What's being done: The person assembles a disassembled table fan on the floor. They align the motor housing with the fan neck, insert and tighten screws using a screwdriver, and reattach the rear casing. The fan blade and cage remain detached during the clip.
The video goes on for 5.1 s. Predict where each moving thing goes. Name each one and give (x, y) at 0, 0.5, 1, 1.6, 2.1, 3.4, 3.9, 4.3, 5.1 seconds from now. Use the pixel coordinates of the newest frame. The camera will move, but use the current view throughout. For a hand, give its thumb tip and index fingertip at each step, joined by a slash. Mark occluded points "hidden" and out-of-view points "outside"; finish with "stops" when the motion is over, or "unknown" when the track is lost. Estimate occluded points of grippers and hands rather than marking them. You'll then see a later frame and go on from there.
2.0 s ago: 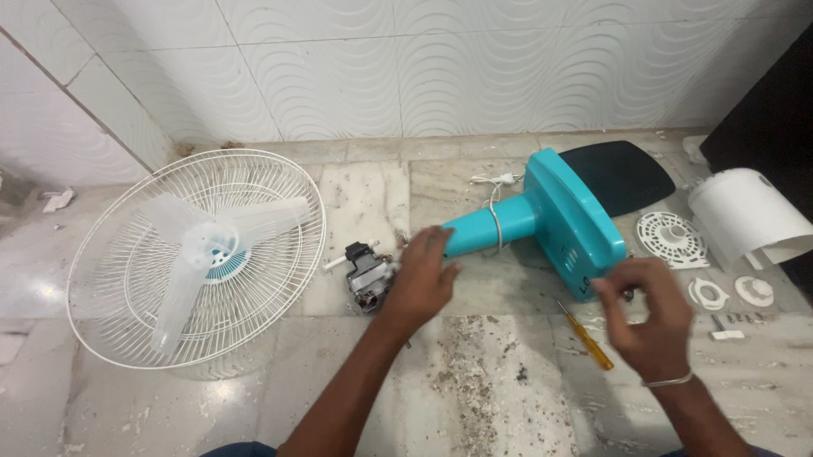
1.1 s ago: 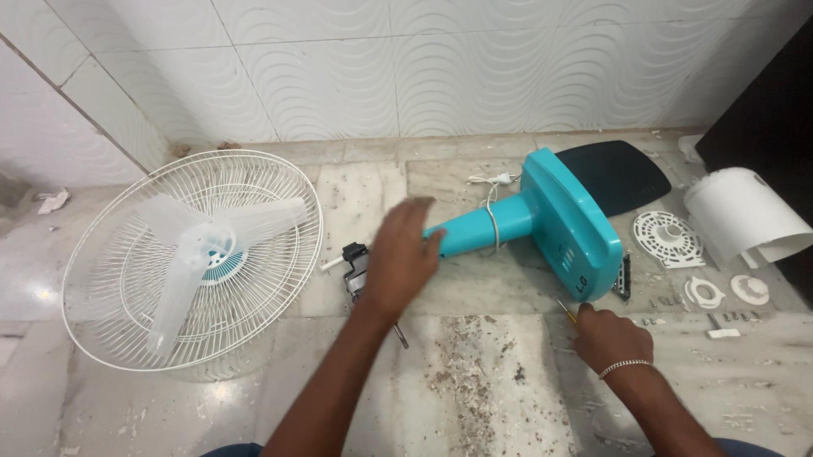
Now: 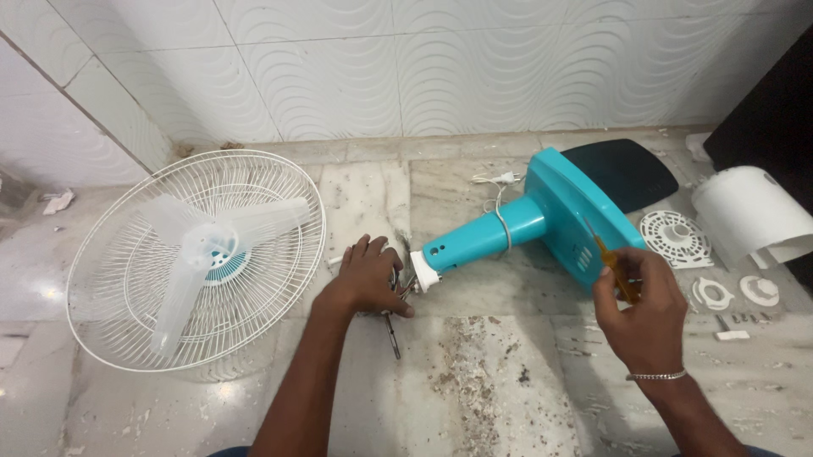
teal fan stand with attached motor: (526, 218) (530, 218) (531, 219) (533, 216) (534, 212) (533, 214) (541, 212) (542, 213) (535, 207)
yellow-handled screwdriver: (614, 267) (588, 267) (593, 265) (609, 259) (555, 283) (466, 279) (472, 288) (476, 293) (475, 282)
left hand: (405, 319)/(398, 268) (434, 240)/(421, 224) (445, 288)/(421, 255) (450, 302)/(432, 258) (451, 292)/(429, 240) (453, 293)/(433, 254) (467, 294)/(439, 255) (469, 310)/(437, 270) (466, 303)/(435, 264)
right hand: (604, 267)/(617, 253) (579, 270)/(591, 260) (586, 264)/(594, 261) (605, 259)/(614, 258) (543, 285)/(554, 279) (464, 291)/(459, 268) (479, 304)/(468, 282) (492, 316)/(476, 292) (480, 303)/(482, 277)

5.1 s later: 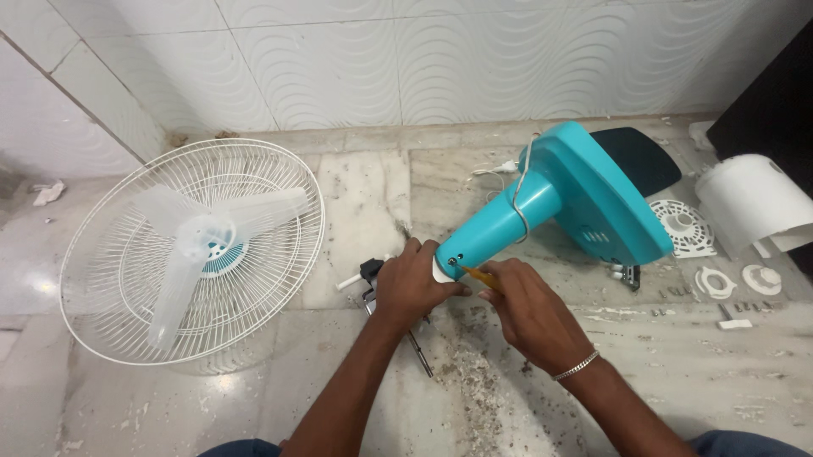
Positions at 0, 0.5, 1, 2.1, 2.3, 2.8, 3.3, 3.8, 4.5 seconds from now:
yellow-handled screwdriver: (480, 275) (475, 274) (487, 273) (478, 276) (475, 276) (481, 282) (508, 262) (484, 283) (482, 287)
left hand: (469, 296)/(437, 257) (467, 290)/(437, 260) (465, 280)/(444, 257) (465, 284)/(443, 248) (464, 284)/(444, 249) stops
right hand: (485, 297)/(487, 270) (484, 294)/(479, 274) (474, 276)/(497, 278) (489, 295)/(484, 278) (487, 295)/(480, 278) (472, 290)/(480, 277) (507, 268)/(516, 255) (483, 297)/(488, 279) (485, 307)/(478, 283)

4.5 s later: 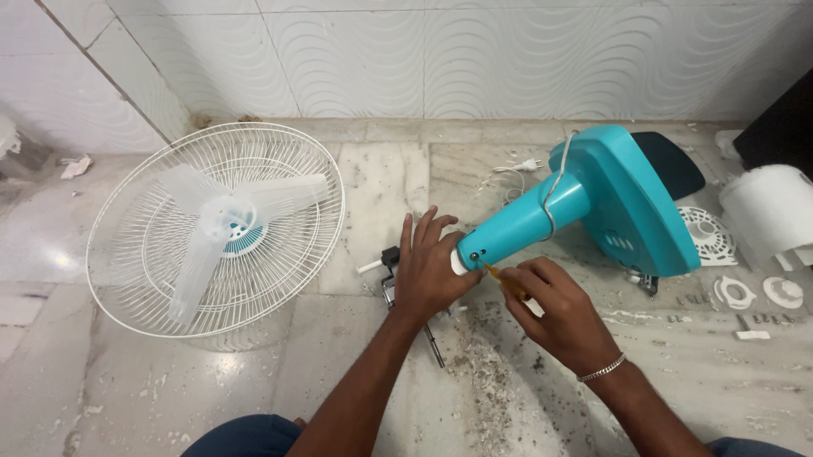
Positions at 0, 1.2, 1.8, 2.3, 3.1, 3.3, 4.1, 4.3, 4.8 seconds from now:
yellow-handled screwdriver: (504, 279) (519, 262) (507, 271) (505, 274) (504, 266) (518, 261) (508, 274) stops
right hand: (507, 300)/(502, 275) (513, 271)/(528, 258) (507, 287)/(513, 269) (503, 291)/(505, 269) (492, 269)/(514, 273) (510, 260)/(525, 272) (507, 290)/(513, 267) (504, 294)/(507, 271) (496, 283)/(510, 274)

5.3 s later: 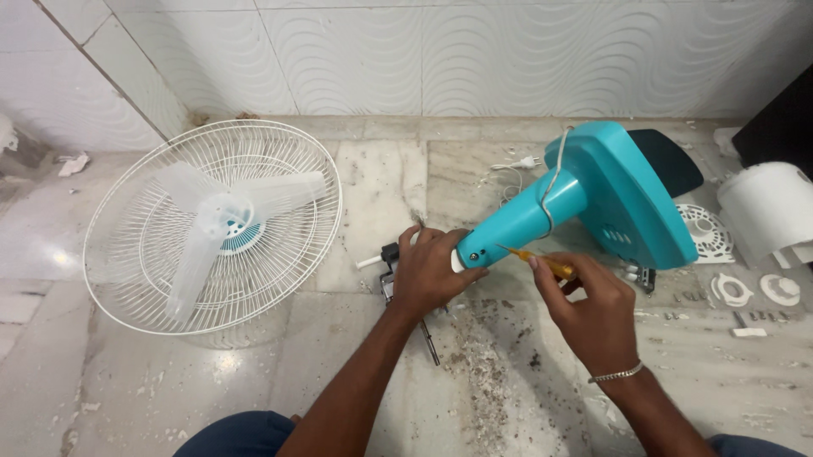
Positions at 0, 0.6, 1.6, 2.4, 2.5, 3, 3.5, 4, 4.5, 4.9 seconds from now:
yellow-handled screwdriver: (537, 260) (521, 267) (532, 267) (522, 266) (518, 270) (509, 278) (502, 282) (508, 273) (521, 268) (520, 269)
right hand: (536, 268)/(545, 262) (522, 283)/(526, 261) (529, 279)/(537, 258) (521, 278)/(528, 258) (518, 283)/(523, 264) (509, 295)/(510, 272) (500, 294)/(496, 273) (491, 274)/(515, 280) (518, 280)/(523, 259) (516, 283)/(523, 260)

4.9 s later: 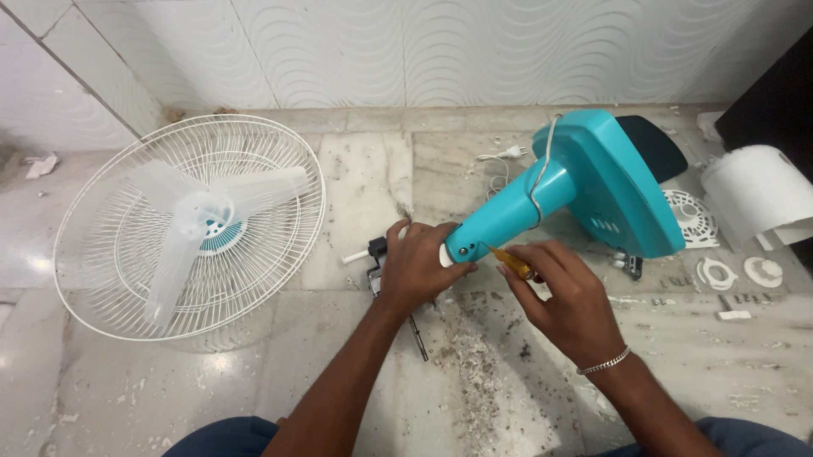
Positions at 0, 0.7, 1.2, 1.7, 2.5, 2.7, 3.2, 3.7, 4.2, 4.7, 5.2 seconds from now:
yellow-handled screwdriver: (508, 260) (499, 269) (484, 270) (515, 252) (487, 266) (487, 267) (497, 265) (483, 270) (500, 266) (507, 262) (492, 276)
right hand: (505, 275)/(512, 251) (500, 285)/(500, 257) (484, 285)/(488, 269) (517, 257)/(525, 249) (494, 285)/(490, 266) (496, 286)/(492, 267) (501, 282)/(500, 261) (488, 292)/(480, 270) (486, 267)/(505, 270) (503, 275)/(509, 255) (487, 288)/(486, 268)

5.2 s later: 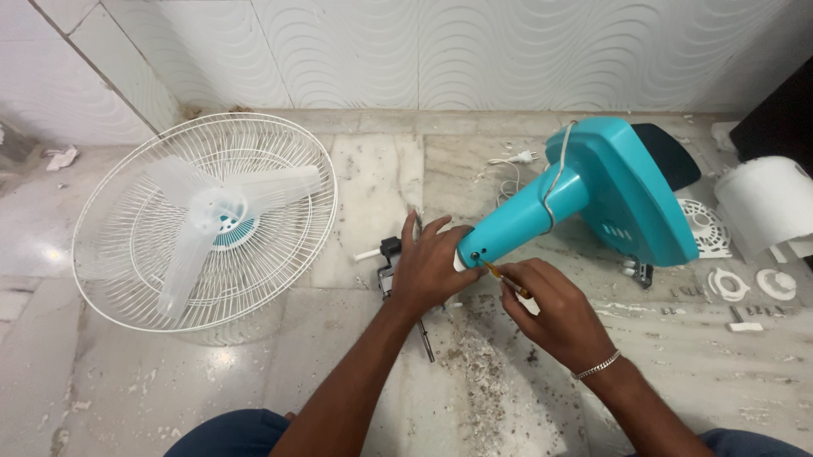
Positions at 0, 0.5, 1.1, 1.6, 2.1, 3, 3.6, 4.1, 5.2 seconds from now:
yellow-handled screwdriver: (507, 281) (516, 267) (519, 272) (503, 272) (498, 276) (523, 271) (521, 267) (508, 273) (506, 275)
left hand: (481, 274)/(471, 235) (481, 276)/(469, 236) (485, 276)/(471, 235) (483, 276)/(471, 236) (482, 277)/(470, 236) (487, 279)/(471, 236) (480, 264)/(461, 220) (482, 272)/(464, 225) (484, 274)/(467, 228)
right hand: (501, 293)/(501, 272) (502, 266)/(514, 270) (516, 284)/(518, 266) (508, 291)/(504, 271) (484, 279)/(498, 272) (508, 261)/(513, 283) (517, 283)/(524, 259) (504, 287)/(505, 264) (501, 288)/(502, 266)

